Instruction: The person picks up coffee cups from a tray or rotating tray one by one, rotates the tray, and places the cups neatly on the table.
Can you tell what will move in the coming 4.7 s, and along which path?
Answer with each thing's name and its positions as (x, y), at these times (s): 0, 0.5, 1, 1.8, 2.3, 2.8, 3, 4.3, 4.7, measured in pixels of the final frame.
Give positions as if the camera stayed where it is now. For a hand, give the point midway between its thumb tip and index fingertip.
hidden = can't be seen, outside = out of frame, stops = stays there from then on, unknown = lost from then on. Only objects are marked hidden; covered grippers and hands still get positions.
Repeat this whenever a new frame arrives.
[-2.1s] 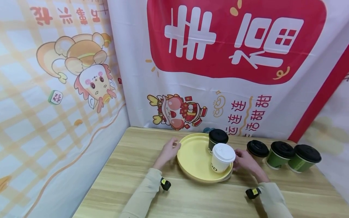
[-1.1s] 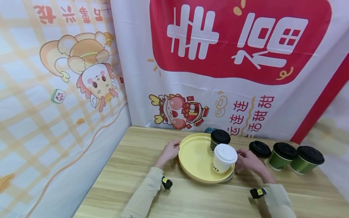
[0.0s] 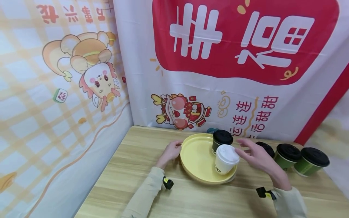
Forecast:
white coffee cup with white lid: (226, 160) (225, 159) (225, 160) (225, 160) (228, 160) (246, 157) (255, 162) hidden hidden
right hand: (233, 145) (221, 153) (219, 155) (221, 155) (228, 153) (249, 149) (259, 154) unknown

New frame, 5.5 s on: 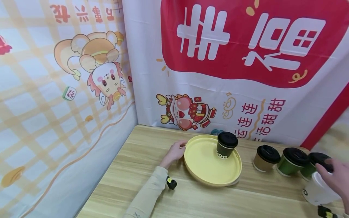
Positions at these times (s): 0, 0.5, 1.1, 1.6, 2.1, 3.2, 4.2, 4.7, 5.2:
left hand: (184, 143) (184, 143) (184, 144) (184, 144) (183, 144) (183, 144) (202, 181) (197, 178) (190, 171)
right hand: (319, 162) (295, 147) (257, 144) (240, 147) (235, 149) (235, 154) stops

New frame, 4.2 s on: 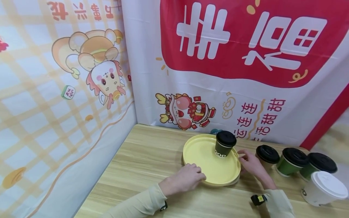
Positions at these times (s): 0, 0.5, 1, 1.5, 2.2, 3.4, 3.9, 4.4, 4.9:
dark coffee cup with black lid: (225, 144) (226, 145) (229, 149) (231, 152) (231, 152) (231, 152) (231, 157) stops
left hand: (201, 180) (196, 178) (189, 171) (200, 169) (203, 181) (204, 178) (201, 181) (197, 177) (193, 155)

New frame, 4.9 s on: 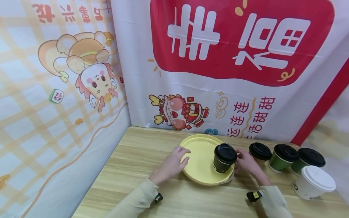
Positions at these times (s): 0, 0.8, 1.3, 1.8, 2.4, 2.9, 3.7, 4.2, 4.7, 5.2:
dark coffee cup with black lid: (224, 158) (224, 158) (224, 158) (224, 158) (224, 158) (223, 159) (224, 160) (233, 157) (253, 162) hidden
left hand: (187, 155) (177, 144) stops
right hand: (230, 155) (230, 155) (229, 155) (233, 150) (226, 142) (218, 147) (219, 149) (232, 146) (252, 149) unknown

